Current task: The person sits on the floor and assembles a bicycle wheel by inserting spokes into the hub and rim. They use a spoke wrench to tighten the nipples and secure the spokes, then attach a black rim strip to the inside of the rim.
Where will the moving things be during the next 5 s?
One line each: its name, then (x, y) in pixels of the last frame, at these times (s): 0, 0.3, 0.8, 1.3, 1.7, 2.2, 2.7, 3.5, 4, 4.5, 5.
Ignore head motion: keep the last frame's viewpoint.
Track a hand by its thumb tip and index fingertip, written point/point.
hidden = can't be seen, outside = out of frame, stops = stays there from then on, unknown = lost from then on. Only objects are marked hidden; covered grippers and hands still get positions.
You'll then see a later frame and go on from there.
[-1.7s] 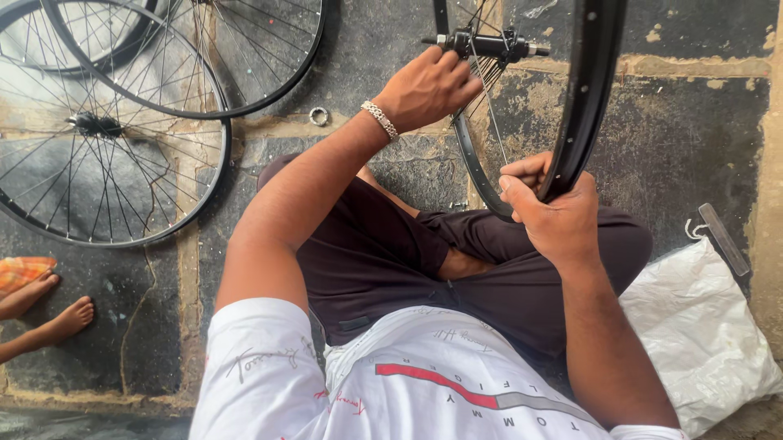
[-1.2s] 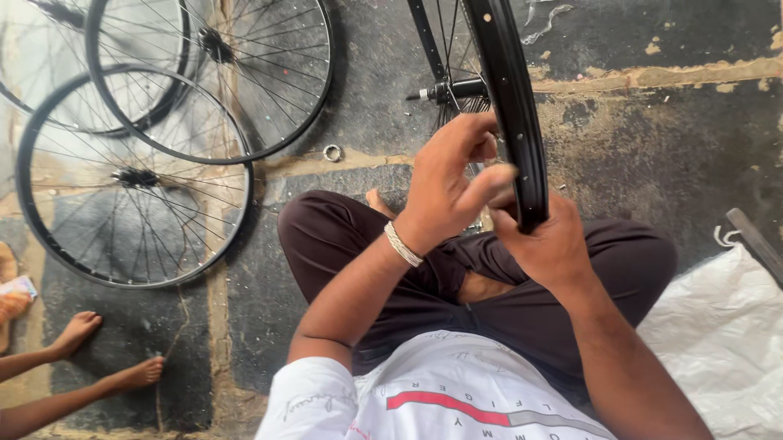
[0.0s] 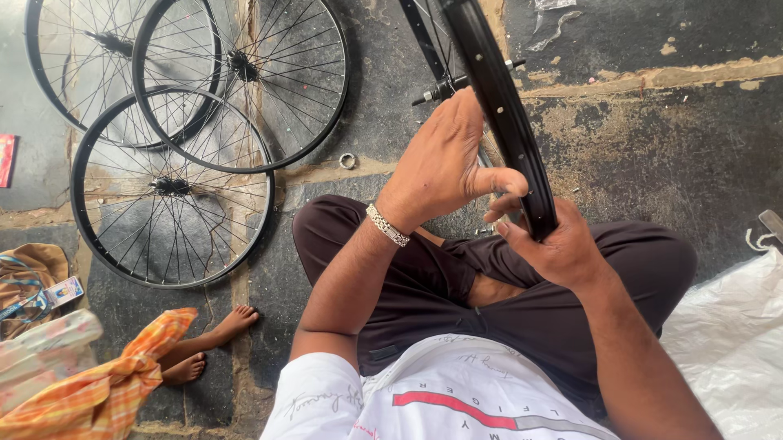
black bicycle wheel, partly laced with hub and loose spokes: (483, 98) (475, 97) (475, 100) (477, 103) (475, 106) (477, 111) (477, 119) (478, 120) (479, 123) (469, 130) (492, 100)
left hand: (519, 202)/(499, 91) (529, 165)/(495, 122) (506, 131)/(493, 116) (503, 135)/(498, 127) (501, 140)/(494, 135) (483, 131)/(487, 115) (490, 138)/(489, 127) (492, 145)/(490, 134) (490, 151)/(490, 127) (459, 131)/(469, 136) (479, 117)/(482, 121)
right hand: (499, 228)/(495, 213) (497, 228)/(498, 214) (493, 227)/(495, 211) (492, 229)/(494, 217) (492, 232)/(497, 218) (534, 201)/(507, 187) (525, 184)/(506, 176) (513, 187)/(495, 177) (510, 197)/(492, 192) (579, 180)/(586, 167) (522, 221)/(525, 212)

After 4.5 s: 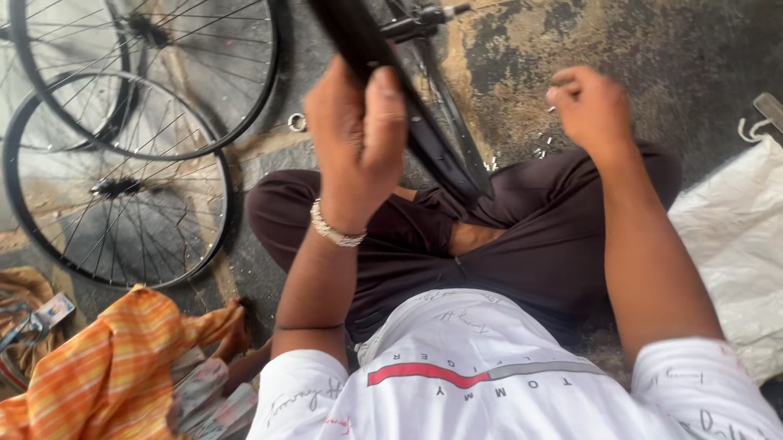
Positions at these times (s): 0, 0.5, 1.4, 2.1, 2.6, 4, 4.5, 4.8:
black bicycle wheel, partly laced with hub and loose spokes: (398, 67) (416, 20) (380, 44) (360, 71) (371, 87) (374, 75) (383, 71) (384, 67)
small silver spoke nipple: hidden hidden hidden (613, 167) (492, 221) (466, 218) (506, 213) (497, 218)
left hand: (383, 72)/(400, 75) (399, 51)/(411, 52) (429, 117)/(426, 102) (445, 169)/(428, 143) (458, 201)/(426, 188) (475, 229)/(438, 193) (480, 236)/(441, 200) (484, 249)/(445, 204)
right hand: (552, 93)/(558, 75) (497, 147)/(499, 137) (533, 136)/(523, 128) (621, 182)/(618, 163) (494, 241)/(513, 226) (434, 217)/(507, 212) (480, 221)/(555, 241) (477, 223)/(530, 227)

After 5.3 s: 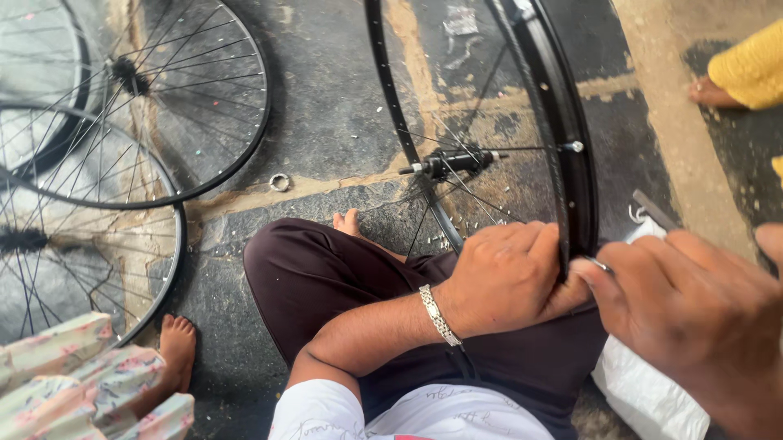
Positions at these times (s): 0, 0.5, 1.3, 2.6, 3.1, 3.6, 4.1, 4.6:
black bicycle wheel, partly laced with hub and loose spokes: (495, 153) (506, 157) (518, 177) (514, 182) (513, 182) (515, 183) (512, 182) (510, 172)
small silver spoke nipple: (599, 265) (593, 272) (583, 260) (587, 266) (589, 267) (589, 266) (587, 268) (587, 275)
small silver spoke nipple: hidden hidden (567, 343) (564, 317) (566, 318) stops
left hand: (598, 278)/(549, 255) (585, 271)/(556, 250) (575, 255)/(549, 246) (577, 257)/(555, 240) (579, 261)/(554, 243) (579, 261)/(554, 240) (580, 261)/(554, 242) (579, 268)/(548, 257)
right hand: (583, 265)/(625, 269) (574, 293)/(639, 292) (573, 351)/(556, 334) (549, 309)/(576, 312) (554, 323)/(577, 321) (549, 319)/(582, 316) (542, 313)/(573, 330) (540, 313)/(576, 321)

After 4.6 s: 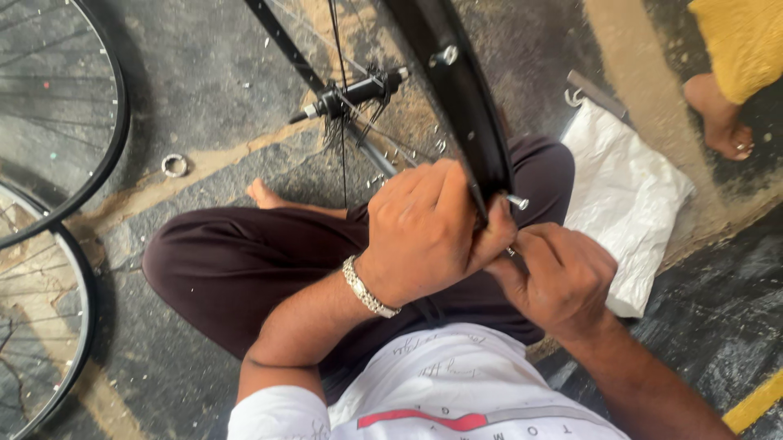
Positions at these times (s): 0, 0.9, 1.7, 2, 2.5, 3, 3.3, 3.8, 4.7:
black bicycle wheel, partly laced with hub and loose spokes: (404, 95) (394, 89) (416, 106) (417, 107) (412, 107) (417, 108) (420, 103) (423, 104) (415, 69)
small silver spoke nipple: (517, 202) (511, 209) (522, 197) (521, 191) (524, 195) (525, 193) (539, 196) (554, 191) hidden
left hand: (508, 195)/(473, 191) (504, 203)/(466, 206) (513, 193)/(482, 175) (508, 188)/(479, 174) (514, 192)/(480, 175) (515, 188)/(485, 162) (525, 187)/(493, 171) (529, 186)/(499, 176) (313, 64)/(280, 63)
right hand: (482, 250)/(521, 245) (498, 243)/(516, 264) (509, 242)/(502, 264) (496, 250)/(522, 233) (501, 229)/(508, 244) (505, 237)/(522, 240) (514, 238)/(521, 253) (515, 232)/(539, 243) (463, 132)/(480, 117)

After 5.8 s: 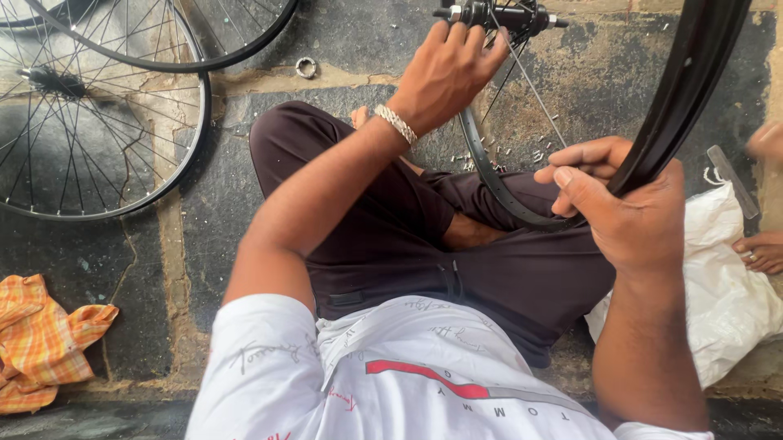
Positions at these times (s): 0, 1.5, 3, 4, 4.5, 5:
black bicycle wheel, partly laced with hub and loose spokes: (587, 86) (599, 75) (564, 49) (547, 59) (558, 44) (552, 54)
left hand: (477, 56)/(492, 33) (668, 174)/(649, 110) (554, 126)/(541, 131) (545, 128)/(532, 121) (553, 133)/(543, 116) (554, 131)/(551, 93)
right hand: (566, 174)/(561, 159) (591, 174)/(604, 180) (502, 159)/(504, 156) (498, 158)/(498, 152) (500, 154)/(499, 153) (582, 162)/(576, 161)

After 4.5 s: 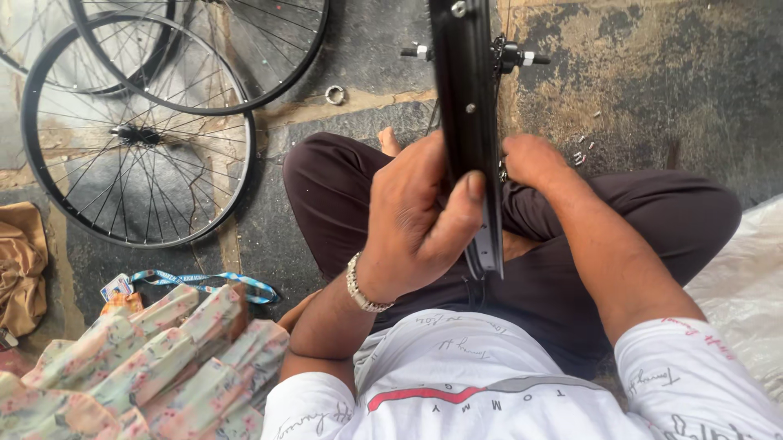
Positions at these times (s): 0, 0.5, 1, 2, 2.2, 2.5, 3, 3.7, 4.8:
black bicycle wheel, partly laced with hub and loose spokes: (471, 92) (462, 105) (444, 100) (410, 90) (417, 85) (430, 96) (426, 82) (451, 76) (451, 82)
small silver spoke nipple: hidden (577, 171) (545, 199) (452, 185) hidden hidden hidden hidden hidden
left hand: (474, 181)/(469, 161) (476, 179)/(469, 141) (467, 196)/(451, 170) (456, 202)/(451, 162) (463, 204)/(455, 158) (453, 169)/(467, 149) (461, 163)/(479, 142) (486, 195)/(486, 191) (484, 203)/(499, 194)
right hand: (514, 156)/(514, 154) (587, 169)/(580, 168) (557, 209)/(573, 203) (465, 185)/(463, 166) (456, 191)/(452, 180) (451, 193)/(457, 193) (446, 181)/(450, 169) (499, 215)/(512, 205) (490, 243)/(499, 206)

